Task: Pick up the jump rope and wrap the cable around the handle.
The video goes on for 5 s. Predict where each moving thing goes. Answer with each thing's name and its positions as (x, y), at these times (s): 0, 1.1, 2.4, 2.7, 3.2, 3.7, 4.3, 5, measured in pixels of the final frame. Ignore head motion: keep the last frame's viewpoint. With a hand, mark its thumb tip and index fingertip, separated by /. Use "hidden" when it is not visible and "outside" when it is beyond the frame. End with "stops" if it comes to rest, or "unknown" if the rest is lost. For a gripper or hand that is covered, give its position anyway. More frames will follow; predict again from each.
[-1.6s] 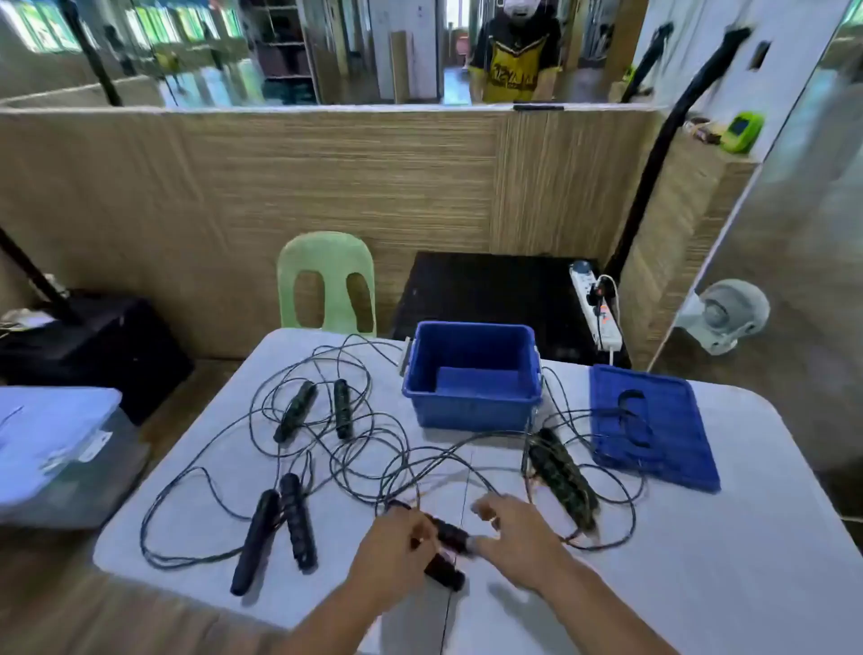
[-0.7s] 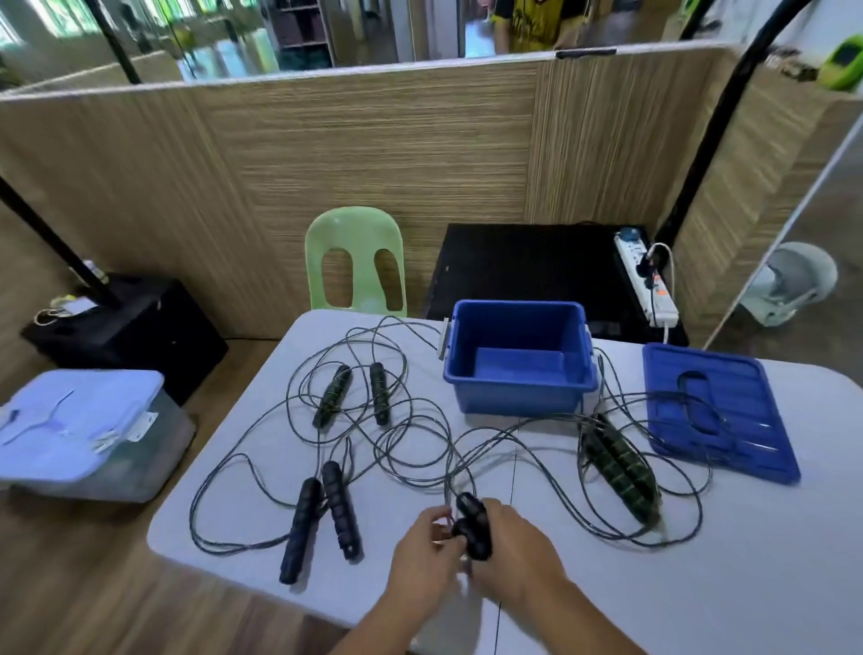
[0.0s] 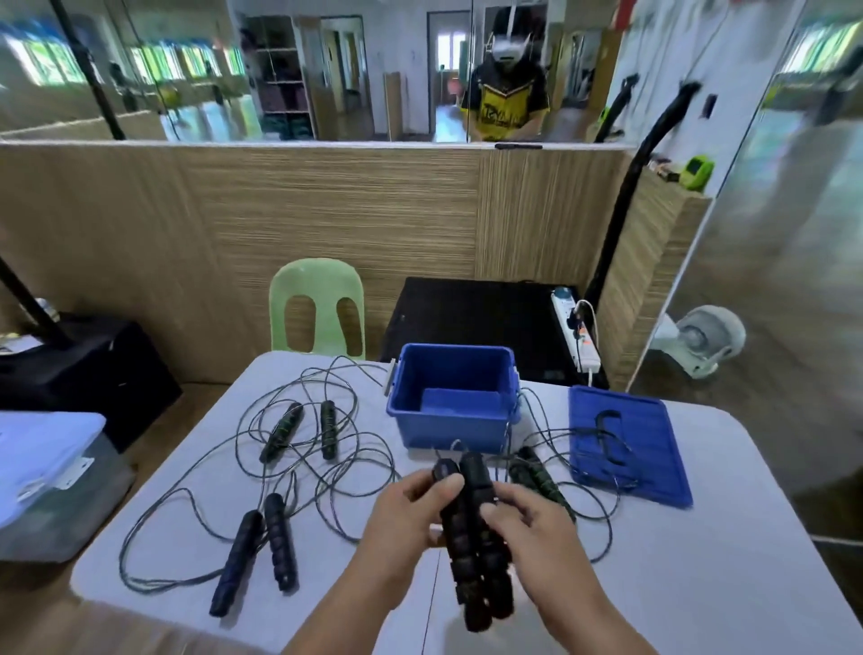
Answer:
jump rope with black foam handles: (472, 540) (467, 532) (620, 454) (670, 436) (793, 458) (739, 450) (716, 445) (680, 508)
left hand: (462, 479)/(471, 482) (437, 617)/(430, 577) (519, 377)/(551, 511) (556, 393)/(586, 529) (562, 388)/(553, 484) (540, 440)/(544, 519) (590, 548)/(608, 586) (573, 417)/(565, 496)
right hand: (492, 516)/(469, 503) (449, 517)/(442, 483) (584, 482)/(574, 407) (631, 466)/(630, 382) (715, 424)/(698, 345) (770, 401)/(749, 283) (852, 436)/(832, 296) (683, 427)/(710, 406)

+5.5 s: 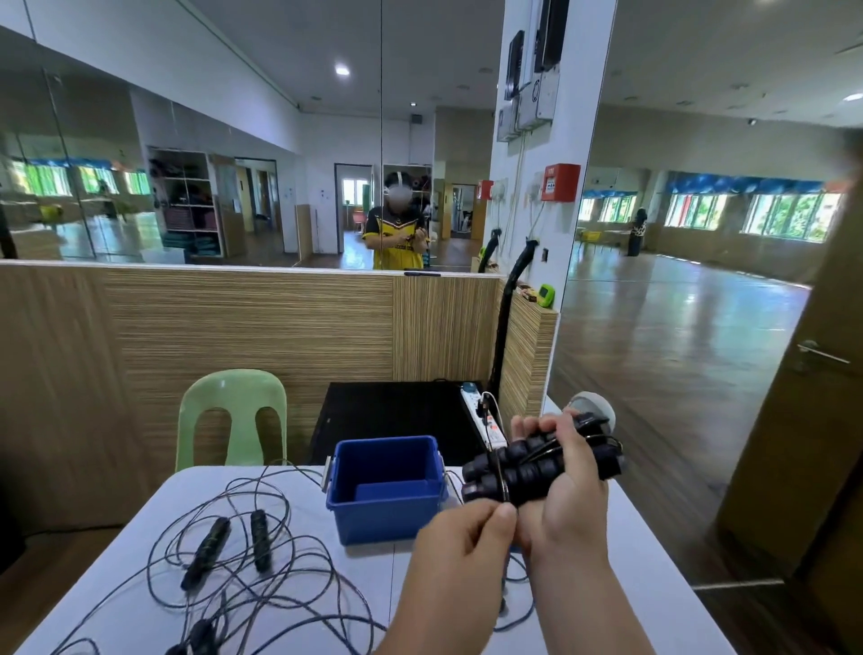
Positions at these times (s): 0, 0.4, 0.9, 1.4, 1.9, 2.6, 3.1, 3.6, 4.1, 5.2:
jump rope with black foam handles: (539, 462) (526, 463) (526, 500) (541, 490) (558, 460) (535, 501) (528, 521) (540, 473) (534, 464) (496, 434)
left hand: (504, 504)/(521, 555) (506, 514)/(484, 541) (484, 473)/(474, 490) (484, 441)/(492, 474) (533, 520)/(538, 551) (465, 511)/(471, 530) (494, 471)/(462, 482) (494, 453)/(528, 495) (516, 465)/(491, 482) (475, 398)/(469, 417)
right hand: (555, 412)/(547, 420) (570, 406)/(542, 407) (535, 447)/(530, 441) (538, 453)/(544, 445) (572, 415)/(564, 418) (588, 442)/(551, 452) (550, 464)/(518, 472) (552, 435)/(531, 433) (566, 427)/(542, 424) (481, 452)/(484, 502)

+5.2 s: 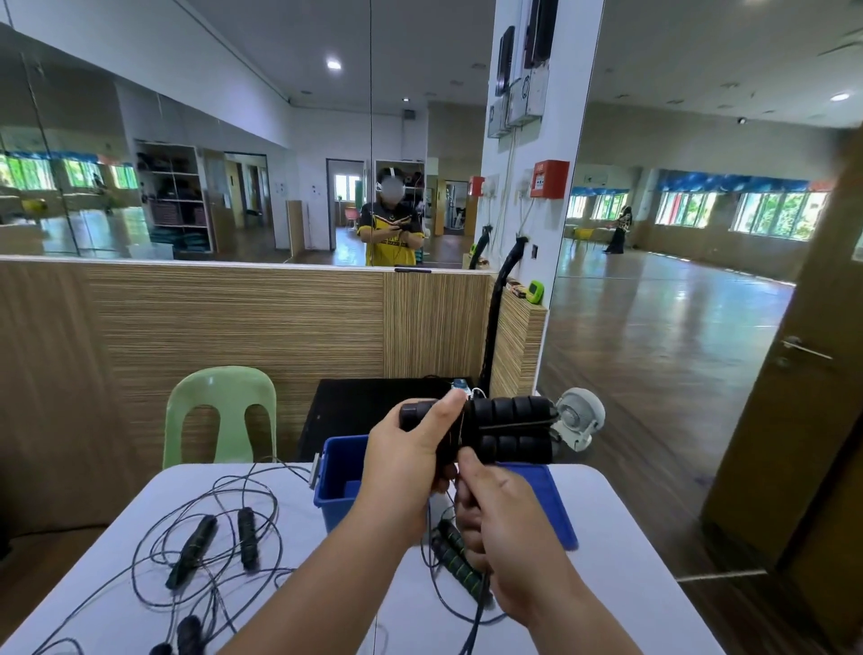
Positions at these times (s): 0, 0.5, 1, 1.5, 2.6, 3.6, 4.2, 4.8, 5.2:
jump rope with black foam handles: (479, 429) (464, 428) (468, 467) (439, 451) (441, 428) (413, 440) (421, 433) (427, 440) (417, 462)
left hand: (458, 394)/(453, 412) (436, 385)/(432, 421) (446, 419)/(434, 445) (421, 410)/(409, 441) (416, 391)/(408, 417) (397, 399)/(382, 432) (396, 398)/(393, 430) (401, 401)/(390, 431) (397, 417)/(384, 440)
right hand: (463, 447)/(465, 497) (443, 490)/(442, 536) (470, 444)/(482, 455) (452, 402)/(451, 427) (472, 442)/(469, 452) (434, 418)/(419, 449) (425, 504)/(408, 528) (467, 466)/(464, 476) (425, 390)/(463, 408)

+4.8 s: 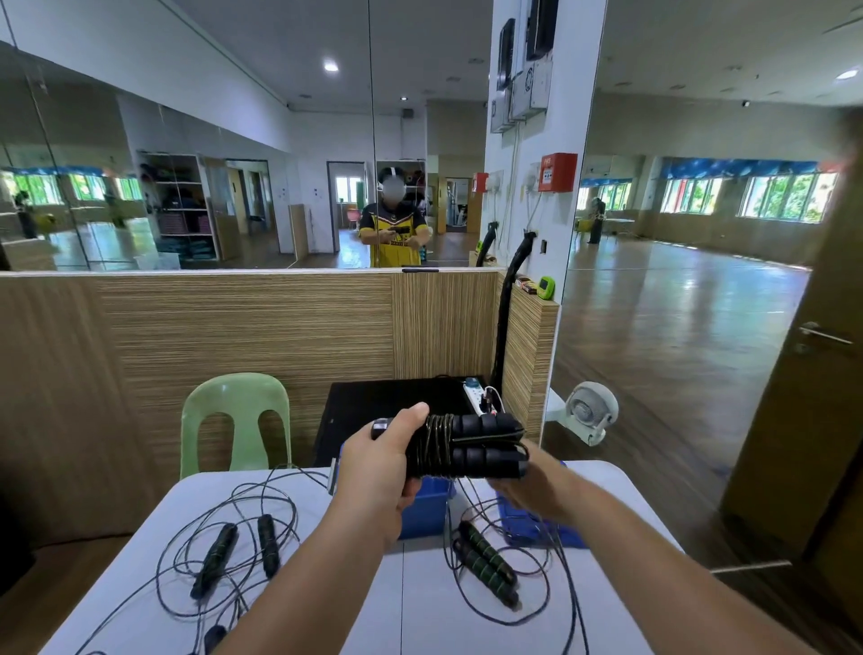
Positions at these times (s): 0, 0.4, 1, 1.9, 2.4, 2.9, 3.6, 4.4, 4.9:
jump rope with black foam handles: (450, 446) (442, 469) (422, 444) (460, 457) (449, 465) (460, 469) (447, 475) (429, 445) (473, 477)
left hand: (423, 407)/(412, 437) (420, 423)/(407, 447) (396, 412)/(387, 450) (430, 419)/(420, 448) (414, 430)/(415, 460) (472, 507)/(484, 431) (456, 508)/(475, 455) (436, 479)/(457, 405) (482, 519)/(505, 441)
right hand: (491, 470)/(490, 481) (446, 394)/(487, 412) (439, 459)/(422, 485) (484, 486)/(497, 490) (459, 406)/(463, 426) (479, 409)/(486, 437) (455, 387)/(479, 426) (466, 496)/(458, 530) (488, 533)/(496, 556)

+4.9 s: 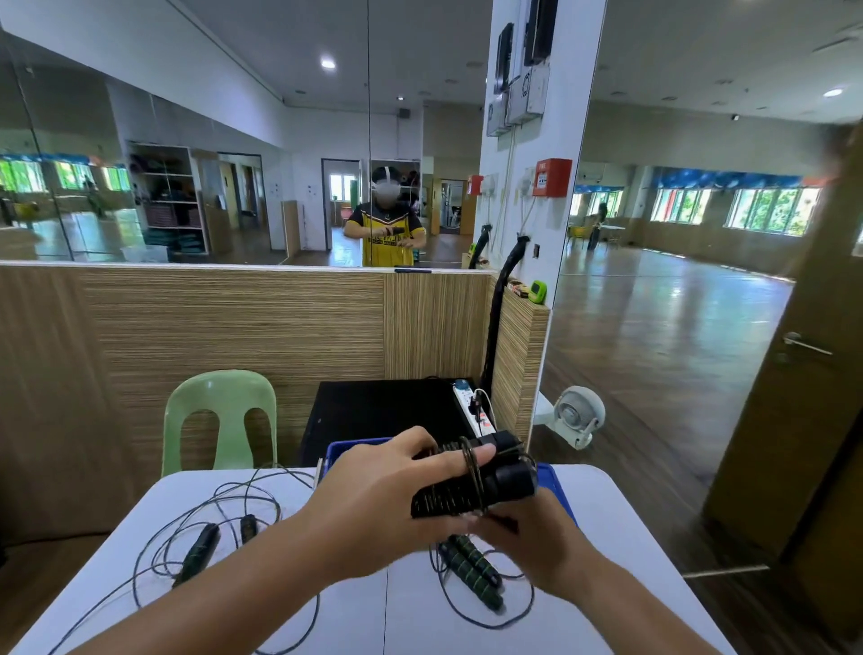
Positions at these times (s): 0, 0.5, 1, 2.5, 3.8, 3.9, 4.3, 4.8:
jump rope with black foam handles: (461, 481) (459, 503) (437, 479) (445, 470) (440, 492) (440, 495) (432, 496) (431, 479)
left hand: (470, 524)/(495, 445) (457, 516)/(489, 467) (433, 493)/(464, 461) (449, 492)/(464, 445) (452, 507)/(457, 475) (451, 511)/(456, 472) (436, 513)/(446, 474) (439, 506)/(455, 468)
right hand: (475, 537)/(482, 561) (458, 423)/(458, 413) (447, 415)/(474, 433) (473, 413)/(462, 418) (460, 481)/(460, 495) (460, 485)/(460, 494) (446, 492)/(426, 500) (450, 489)/(458, 506)

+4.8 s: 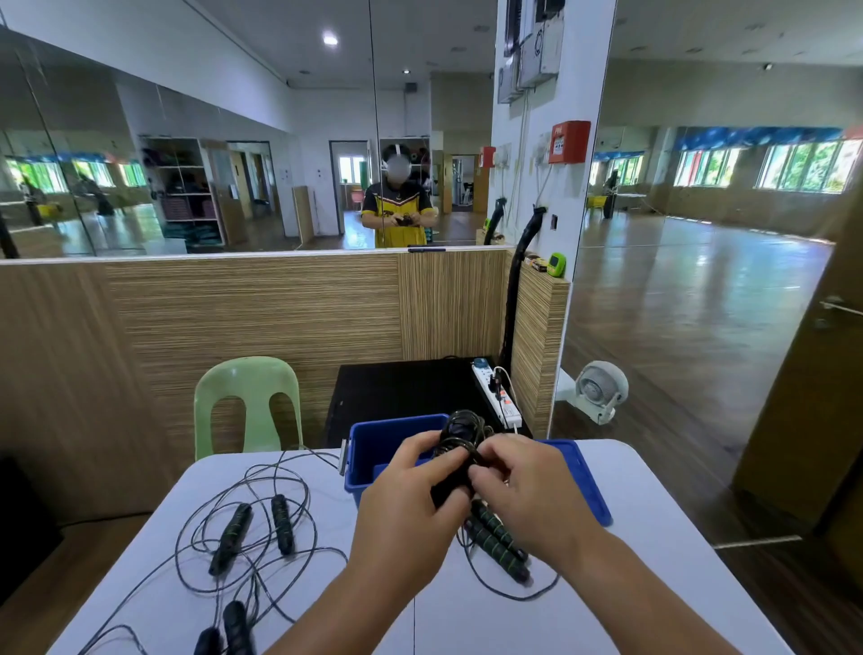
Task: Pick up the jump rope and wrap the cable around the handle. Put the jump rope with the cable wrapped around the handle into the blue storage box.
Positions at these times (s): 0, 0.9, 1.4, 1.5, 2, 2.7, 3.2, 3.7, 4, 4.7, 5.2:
jump rope with black foam handles: (454, 456) (445, 442) (449, 450) (447, 449) (440, 444) (443, 451) (396, 452) (356, 460) (372, 459) (389, 435) (385, 437)
left hand: (463, 483)/(478, 445) (453, 443)/(451, 443) (448, 437)/(458, 448) (451, 436)/(460, 447) (438, 441)/(443, 441) (441, 447)/(451, 444) (398, 450)/(399, 429) (347, 463)/(360, 438) (356, 467)/(369, 440) (368, 440)/(369, 431) (357, 478)/(358, 489)
right hand: (474, 466)/(483, 483) (507, 455)/(479, 456) (529, 463)/(488, 463) (525, 460)/(498, 475) (487, 480)/(477, 475) (484, 459)/(470, 439) (420, 467)/(410, 432) (380, 476)/(374, 439) (392, 473)/(391, 445) (398, 440)/(392, 426) (395, 442)/(393, 430)

